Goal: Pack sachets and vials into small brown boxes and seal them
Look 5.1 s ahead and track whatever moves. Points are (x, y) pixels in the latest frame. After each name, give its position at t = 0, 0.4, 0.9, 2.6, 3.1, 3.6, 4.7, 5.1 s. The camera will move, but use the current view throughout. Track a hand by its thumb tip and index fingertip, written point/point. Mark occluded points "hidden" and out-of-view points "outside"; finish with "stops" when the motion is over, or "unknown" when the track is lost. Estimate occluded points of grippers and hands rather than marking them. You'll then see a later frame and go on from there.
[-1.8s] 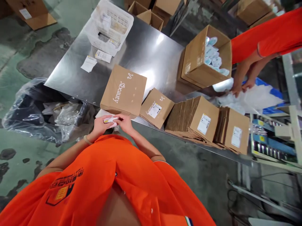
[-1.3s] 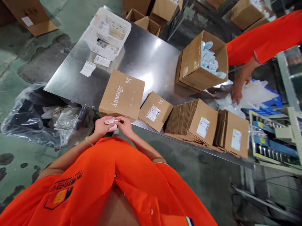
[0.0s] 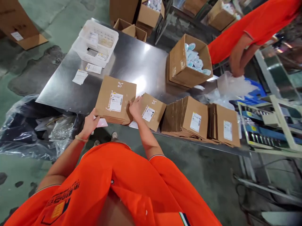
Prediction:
flat brown Sbeauty box: (117, 98) (153, 108) (151, 111) (151, 111) hidden hidden hidden hidden
flat brown Sbeauty box: hidden (115, 100) (115, 100) (116, 99) (150, 108) (152, 112) stops
white shipping label: (116, 102) (152, 112) (148, 113) (148, 113) hidden hidden hidden hidden
white shipping label: hidden hidden (96, 131) (116, 103) (150, 112) (151, 116) stops
white shipping label: hidden hidden hidden hidden hidden (101, 129) (115, 104) (116, 101)
left hand: (101, 116)/(99, 110) (112, 133)/(110, 130) (94, 121)/(92, 123) (97, 120)/(96, 113) (110, 128)/(109, 127) (93, 120)/(91, 121) (114, 133)/(113, 131) unknown
right hand: (130, 98)/(136, 96) (164, 113)/(164, 114) (101, 135)/(106, 135) (124, 99)/(131, 95) (163, 113)/(162, 113) (104, 132)/(105, 128) (121, 96)/(122, 96) (110, 101)/(115, 93)

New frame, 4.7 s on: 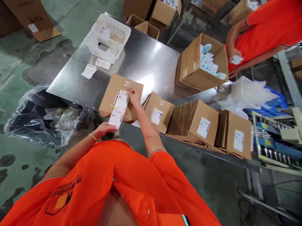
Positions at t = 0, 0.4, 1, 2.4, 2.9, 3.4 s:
flat brown Sbeauty box: (122, 97) (122, 97) (147, 104) (162, 112) stops
flat brown Sbeauty box: hidden hidden (124, 97) (124, 97) (124, 97) (139, 101)
white shipping label: (121, 100) (122, 98) (147, 107) (158, 115) stops
white shipping label: hidden hidden (108, 128) (117, 117) (122, 102) (137, 106)
right hand: (128, 93)/(128, 93) (116, 97)/(121, 89) (160, 113)/(158, 113) (122, 109)/(124, 111) (118, 97)/(125, 88) (150, 105)/(150, 106)

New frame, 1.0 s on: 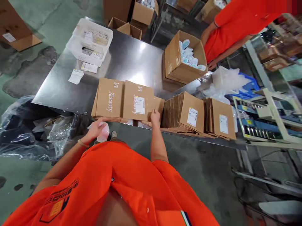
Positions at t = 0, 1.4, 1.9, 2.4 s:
flat brown Sbeauty box: (138, 102) (152, 107) stops
flat brown Sbeauty box: (110, 99) (110, 99) (110, 99) (130, 100)
white shipping label: (139, 105) (150, 111) stops
white shipping label: (103, 131) (111, 119) (114, 103) (130, 105)
left hand: (107, 124)/(108, 121) (112, 132)/(111, 129) (107, 129)/(104, 133) (112, 123)/(111, 119)
right hand: (152, 109)/(151, 109) (115, 110)/(117, 112) (109, 98)/(115, 89) (141, 103)/(142, 103)

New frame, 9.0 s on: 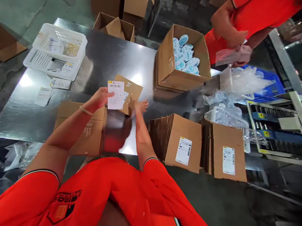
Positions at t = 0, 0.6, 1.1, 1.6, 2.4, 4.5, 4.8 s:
stack of labelled flat boxes: (128, 94) (119, 104) (119, 104) (119, 104) (119, 104) (123, 95) (124, 91)
white shipping label: (116, 95) (106, 107) (102, 110) (102, 110) (118, 119) (145, 92) (142, 88)
left hand: (118, 94)/(118, 92) (107, 109)/(107, 106) (103, 115)/(104, 111) (104, 114)/(104, 108) (114, 113)/(112, 112) (115, 101)/(113, 91) unknown
right hand: (133, 99)/(137, 98) (117, 98)/(119, 99) (113, 103)/(115, 104) (114, 107)/(116, 108) (112, 108)/(116, 110) (140, 91)/(146, 89) (121, 104)/(127, 101)

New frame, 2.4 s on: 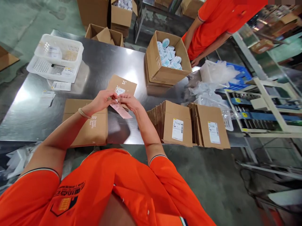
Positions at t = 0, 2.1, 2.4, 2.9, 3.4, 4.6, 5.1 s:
stack of labelled flat boxes: (121, 90) (121, 93) (121, 89) (108, 82) stops
white shipping label: (120, 109) (140, 88) (137, 85) (124, 75) stops
bundle of shipping labels: hidden hidden hidden (51, 98) hidden (35, 119) (30, 108)
left hand: (118, 101)/(115, 101) (114, 98)/(111, 90) unknown
right hand: (115, 99)/(119, 100) (135, 87)/(140, 85) (119, 100)/(124, 98) (112, 86)/(120, 77) (61, 98)/(61, 96) (38, 29)/(41, 33) (18, 97)/(39, 100)

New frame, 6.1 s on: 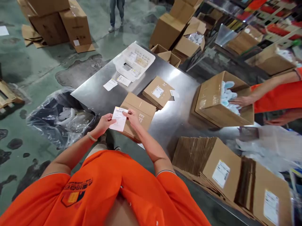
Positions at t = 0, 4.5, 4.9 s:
flat brown box with slogan: (138, 117) (144, 121) (166, 140)
right hand: (120, 111)/(128, 115) (157, 132)/(158, 132) (159, 141)/(162, 139)

